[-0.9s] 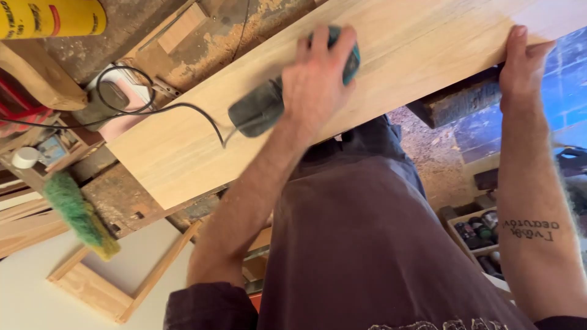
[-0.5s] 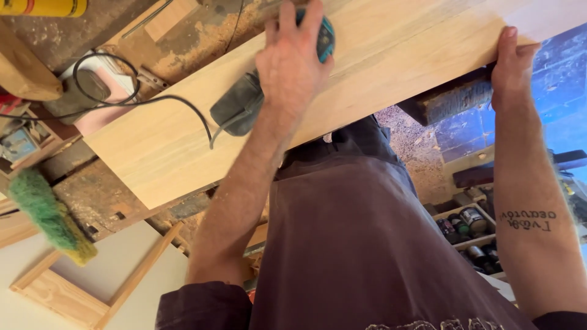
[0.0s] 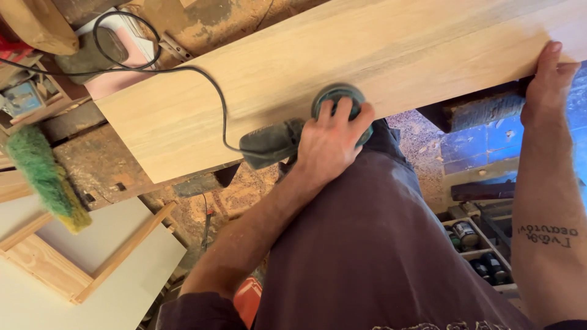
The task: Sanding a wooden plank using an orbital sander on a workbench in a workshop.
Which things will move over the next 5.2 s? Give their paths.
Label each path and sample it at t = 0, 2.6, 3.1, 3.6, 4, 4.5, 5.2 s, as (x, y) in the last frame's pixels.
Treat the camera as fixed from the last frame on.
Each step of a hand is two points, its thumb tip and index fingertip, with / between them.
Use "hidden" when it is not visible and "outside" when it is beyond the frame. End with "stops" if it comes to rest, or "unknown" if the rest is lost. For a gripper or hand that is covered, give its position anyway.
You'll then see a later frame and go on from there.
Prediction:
teal orbital sander: (326, 124) (503, 79) outside outside (545, 69) (508, 69) outside
long pale wooden plank: (344, 69) hidden hidden hidden (338, 51) stops
left hand: (357, 138)/(363, 110) (497, 103)/(523, 70) outside outside (535, 102)/(563, 40) (477, 120)/(478, 61) (570, 64)/outside

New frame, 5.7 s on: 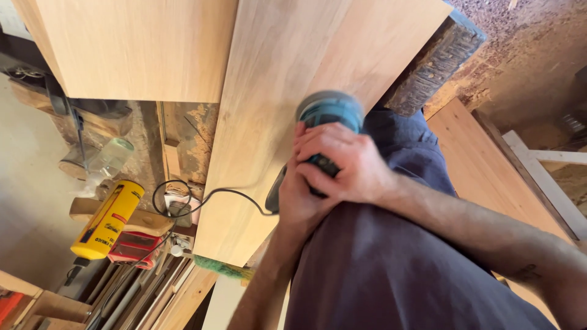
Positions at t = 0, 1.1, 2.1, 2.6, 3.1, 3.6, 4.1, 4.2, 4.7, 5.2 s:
teal orbital sander: (323, 135) (330, 130) (323, 133) (312, 150) (291, 182) (280, 214) (312, 205) (321, 199) (395, 125) (425, 94)
left hand: (358, 185)/(308, 137) (366, 177)/(315, 128) (357, 175)/(304, 127) (345, 190)/(293, 144) (321, 214)/(280, 177) (309, 238)/(271, 206) (333, 235)/(295, 191) (341, 228)/(303, 184) (407, 172)/(371, 107) (434, 143)/(394, 61)
right hand: (298, 166)/(299, 158) (306, 155)/(307, 151) (297, 159)/(302, 156) (288, 176)/(291, 172) (270, 207)/(271, 202) (262, 237)/(264, 231) (294, 229)/(295, 223) (304, 223)/(305, 217) (386, 135)/(385, 133) (421, 89)/(417, 85)

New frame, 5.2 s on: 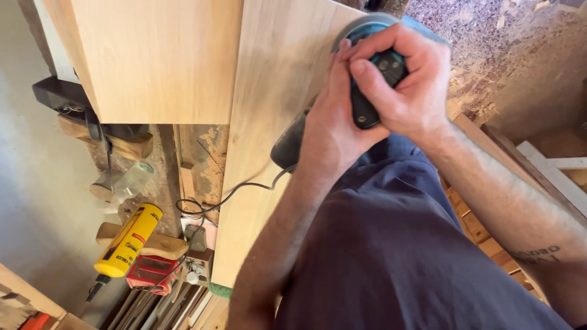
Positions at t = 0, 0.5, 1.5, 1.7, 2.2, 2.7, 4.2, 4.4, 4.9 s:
teal orbital sander: (371, 69) (300, 45) (373, 47) (400, 46) (313, 21) (337, 37) (339, 135) (329, 157) (364, 133)
long pale wooden plank: (280, 115) (280, 115) (281, 136) (274, 124) (294, 143) (295, 145) (279, 122) (275, 120) (268, 120)
left hand: (396, 118)/(347, 49) (336, 85)/(283, 52) (387, 71)/(380, 10) (415, 63)/(413, 3) (320, 22)/outside (344, 50)/(329, 7) (344, 154)/(341, 130) (335, 173)/(331, 157) (367, 147)/(375, 126)
right hand: (357, 58)/(357, 58) (271, 34)/(277, 33) (343, 135)/(351, 88) (341, 137)/(349, 88) (343, 135)/(347, 91) (343, 136)/(348, 90) (322, 184)/(338, 131) (319, 185)/(334, 141) (319, 185)/(324, 146)

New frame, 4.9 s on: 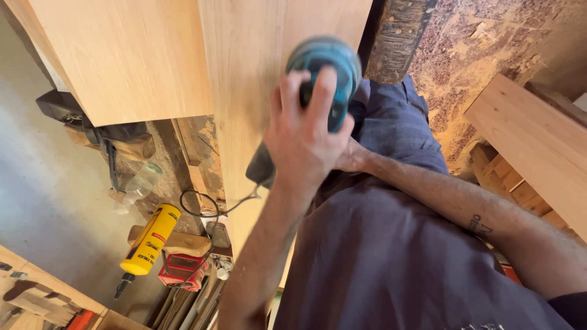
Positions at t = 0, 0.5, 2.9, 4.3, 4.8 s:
teal orbital sander: (321, 87) (322, 79) (323, 115) (282, 270) (267, 277)
long pale wooden plank: (261, 105) (256, 114) hidden (299, 158) (299, 160)
left hand: (332, 106)/(328, 73) (339, 86)/(322, 47) (359, 86)/(308, 78) (296, 261)/(267, 269) (274, 267)/(251, 277)

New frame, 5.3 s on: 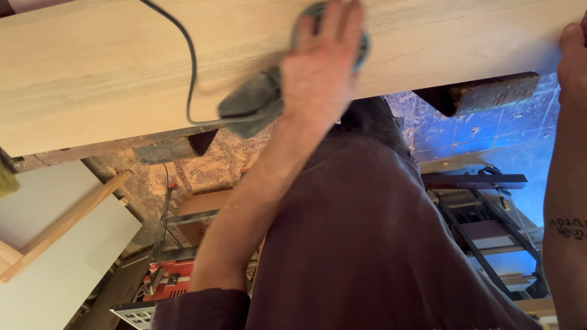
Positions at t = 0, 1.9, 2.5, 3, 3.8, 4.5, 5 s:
teal orbital sander: (316, 53) (452, 2) outside outside outside outside outside
long pale wooden plank: (293, 55) (361, 30) outside outside outside outside outside
left hand: (342, 58)/(351, 8) (444, 45)/outside outside outside outside outside outside
right hand: (572, 27)/(569, 53) outside outside outside outside outside outside

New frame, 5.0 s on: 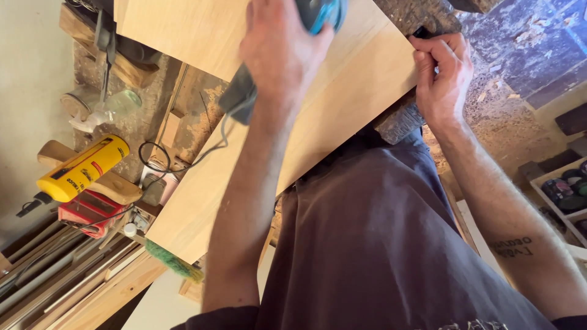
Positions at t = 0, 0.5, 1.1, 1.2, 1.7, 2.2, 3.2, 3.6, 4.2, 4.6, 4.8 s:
teal orbital sander: (303, 20) (317, 83) (207, 167) (190, 181) (168, 203) (183, 173) (258, 87) (244, 119) (225, 167) (190, 203) (176, 226)
long pale wooden plank: (280, 124) (277, 123) (301, 116) (302, 112) (297, 113) (303, 108) (299, 117) (296, 123) (283, 128) stops
left hand: (330, 23)/outside (344, 106)/(310, 60) (226, 169)/(188, 163) (206, 181)/(172, 178) (178, 198)/(145, 207) (197, 166)/(158, 171) (288, 82)/(250, 63) unknown
right hand: (420, 47)/(414, 42) (414, 47)/(413, 48) (397, 57)/(414, 75) (396, 59)/(414, 77) (400, 67)/(406, 77) (395, 69)/(407, 77) (410, 65)/(415, 77) (402, 77)/(411, 86) (185, 167)/(198, 156) (152, 209)/(162, 203) (143, 230)/(151, 225)

